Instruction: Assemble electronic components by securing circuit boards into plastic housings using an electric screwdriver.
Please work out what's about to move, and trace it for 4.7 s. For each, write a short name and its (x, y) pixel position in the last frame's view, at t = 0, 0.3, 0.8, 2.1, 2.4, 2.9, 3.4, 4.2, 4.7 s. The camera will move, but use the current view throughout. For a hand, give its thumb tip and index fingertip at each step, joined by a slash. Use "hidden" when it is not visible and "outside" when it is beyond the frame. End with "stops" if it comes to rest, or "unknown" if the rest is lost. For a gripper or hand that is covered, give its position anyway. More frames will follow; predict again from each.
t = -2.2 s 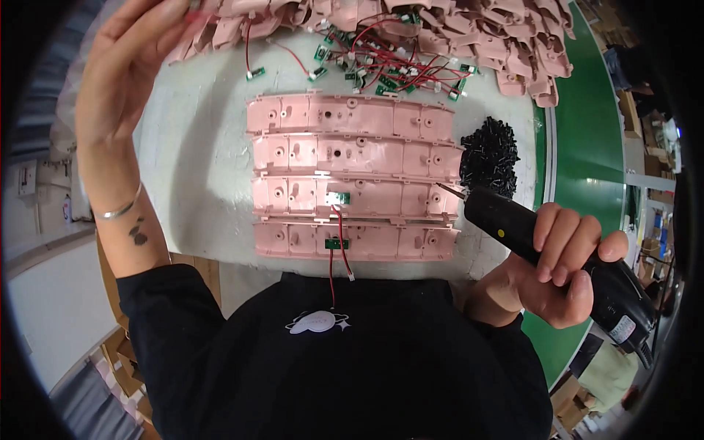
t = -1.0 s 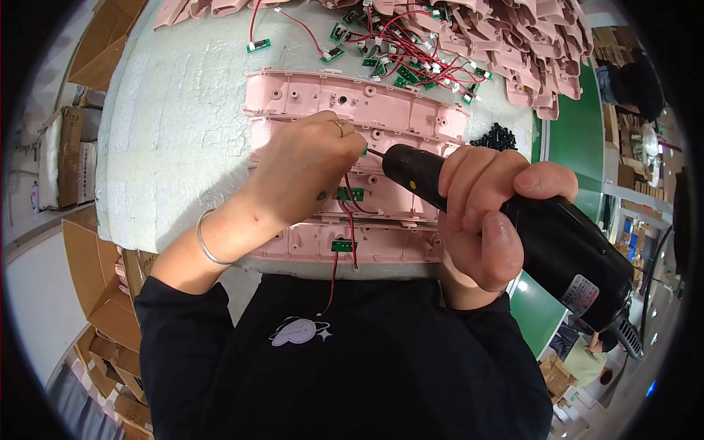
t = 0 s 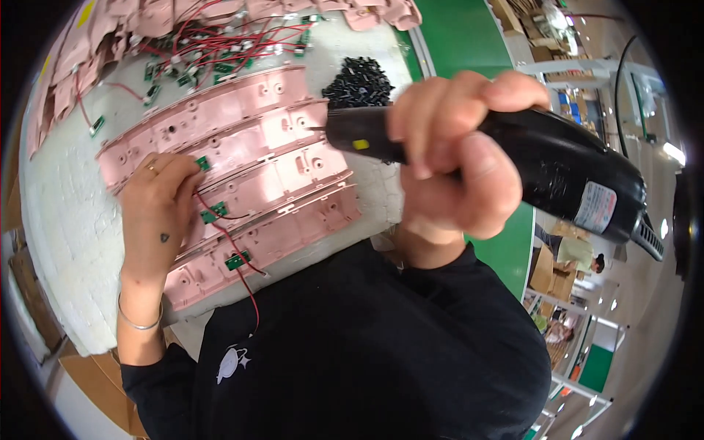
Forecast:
black electric screwdriver: (495, 154) (510, 171) (523, 188) (455, 212) (254, 190) (192, 208) (152, 202) (176, 227) (190, 201)
left hand: (191, 177)/(191, 172) (188, 175)/(189, 164) (300, 166)/(307, 149) (186, 157)/(176, 150) (191, 180)/(180, 177) (192, 178)/(181, 176) (196, 183)/(185, 171) (202, 186)/(188, 167) (192, 185)/(187, 159)
right hand: (465, 147)/(488, 82) (499, 154)/(507, 132) (521, 180)/(534, 151) (484, 253)/(540, 170) (225, 208)/(214, 95) (163, 223)/(170, 145) (141, 222)/(136, 145) (227, 295)/(130, 172) (194, 222)/(162, 145)

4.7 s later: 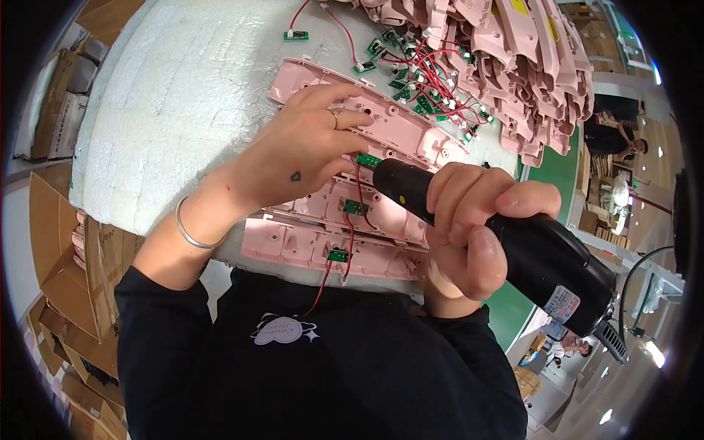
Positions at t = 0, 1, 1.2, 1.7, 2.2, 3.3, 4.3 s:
black electric screwdriver: (500, 236) (482, 260) (547, 311) (534, 351) (527, 369) (546, 317) (553, 321)
left hand: (343, 165)/(363, 145) (335, 154)/(355, 150) (344, 152)/(361, 150) (343, 114)/(366, 98) (349, 95)/(364, 84) (475, 247)/(488, 239) (494, 250)/(499, 237)
right hand: (468, 238)/(515, 199) (405, 244)/(462, 218) (552, 338)/(555, 354) unknown

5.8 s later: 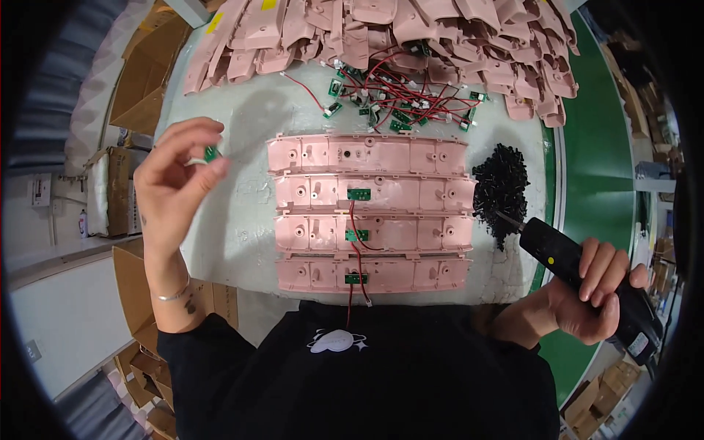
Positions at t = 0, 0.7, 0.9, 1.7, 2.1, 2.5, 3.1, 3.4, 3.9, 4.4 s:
black electric screwdriver: (588, 280) (501, 183) (471, 160) (418, 186) (560, 212) (587, 285) (592, 308) (604, 324) (597, 333) (567, 339)
green circuit board with red wire: (211, 154) (356, 154) (357, 155) (356, 156) (347, 152) stops
left hand: (219, 159)/(216, 134) (349, 160)/(350, 153) (351, 162)/(350, 155) (346, 162)/(345, 159) (340, 157)/(340, 152) (341, 158)/(347, 144) (493, 243)/(501, 231) (507, 235)/(505, 226) (500, 198)/(504, 212) (462, 181)/(469, 200)
right hand: (609, 304)/(636, 277) (484, 178)/(504, 95) (432, 147)/(447, 81) (352, 171)/(376, 134) (535, 199)/(560, 128) (581, 266)/(597, 248) (601, 308)/(625, 283) (611, 344)/(638, 323) (600, 383)/(632, 365) (566, 405)/(624, 385)

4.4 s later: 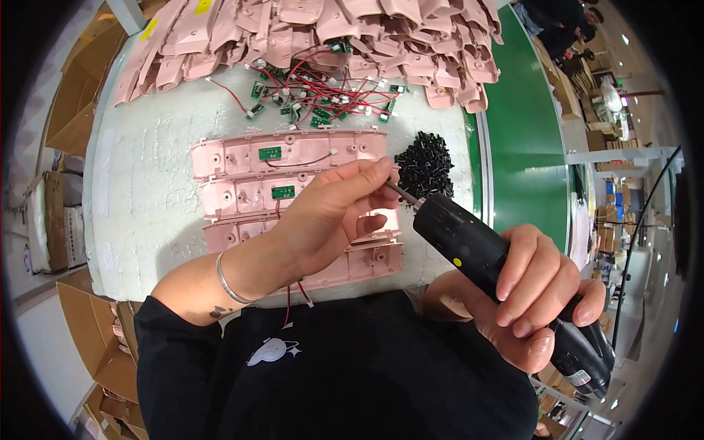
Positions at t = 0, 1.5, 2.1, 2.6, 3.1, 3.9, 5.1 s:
black electric screwdriver: (517, 286) (478, 296) (394, 174) (313, 113) (314, 108) (525, 245) (551, 263)
left hand: (382, 163)/(391, 180) (339, 158)/(354, 174) (310, 188)/(330, 182) (263, 163)/(257, 140) (264, 159)/(257, 139) (263, 159)/(270, 132) (439, 209)/(443, 198)
right hand: (538, 347)/(595, 313) (485, 384)/(548, 355) (417, 225)/(463, 135) (267, 119)/(273, 73) (246, 126)/(251, 102) (515, 230)/(525, 211) (567, 269)/(590, 245)

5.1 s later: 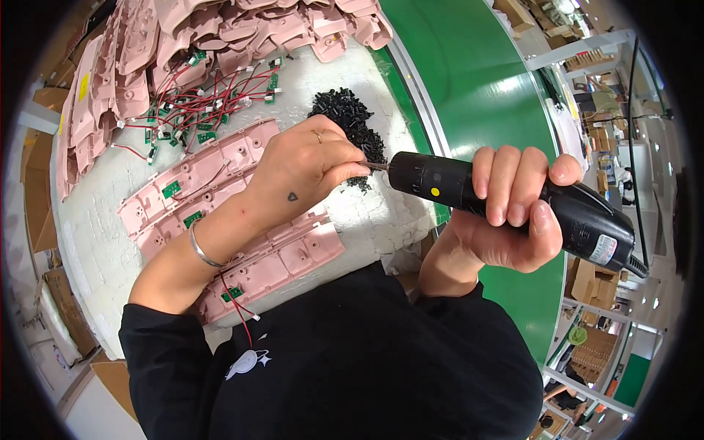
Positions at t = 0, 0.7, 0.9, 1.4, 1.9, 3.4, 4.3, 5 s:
black electric screwdriver: (512, 203) (95, 257) (55, 253) (62, 248) (80, 218) (417, 121) hidden (405, 136)
pink plastic housing: (269, 272) (269, 272) (269, 272) (269, 272) (269, 272) (264, 306) (168, 231) (196, 173)
pink plastic housing: (198, 174) (198, 174) (198, 174) (198, 174) (198, 174) (198, 174) hidden (215, 189)
left hand: (359, 171)/(358, 157) (208, 197)/(196, 157) (153, 189)/(144, 166) (166, 184)/(161, 169) (162, 183)/(159, 168) (151, 330)/(162, 300) (91, 195)/(97, 157) (180, 202)/(170, 164)
right hand: (541, 208)/(570, 160) (194, 217)/(199, 98) (113, 191)/(101, 133) (112, 201)/(100, 161) (126, 202)/(114, 185) (387, 140)/(419, 103) (246, 223)/(234, 185) (257, 172)/(227, 132)

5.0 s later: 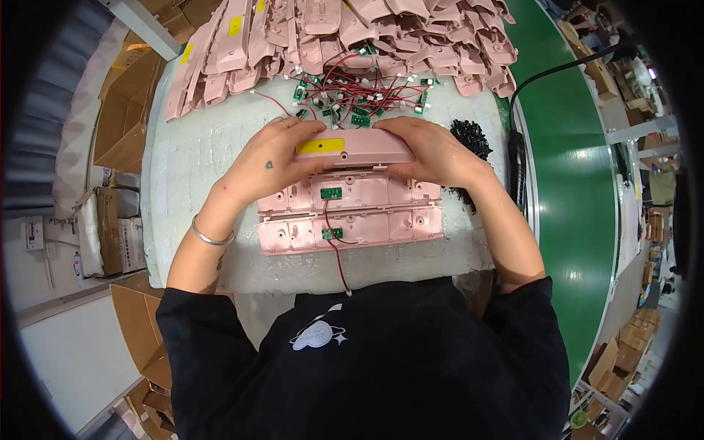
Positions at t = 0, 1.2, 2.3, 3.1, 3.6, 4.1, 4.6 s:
pink plastic housing: (347, 146) (298, 154) (150, 213) stops
pink plastic housing: (350, 230) (350, 230) (366, 299) (348, 174) (271, 191) (179, 175) hidden
pink plastic housing: (350, 192) (350, 192) (350, 192) (371, 195) (288, 200) (191, 174) hidden
pink plastic housing: (350, 167) (317, 173) (165, 212) (165, 212) (165, 212) hidden hidden
left hand: (319, 165)/(319, 129) (289, 191)/(275, 143) (274, 245)/(265, 192) (341, 195)/(374, 138) (271, 224)/(243, 168) (186, 184)/(156, 155) (204, 63)/(197, 69)
right hand: (396, 167)/(380, 124) (373, 164)/(355, 111) (412, 254)/(418, 252) (393, 183)/(390, 152) (443, 174)/(452, 120) (416, 179)/(410, 142) (421, 179)/(420, 153)

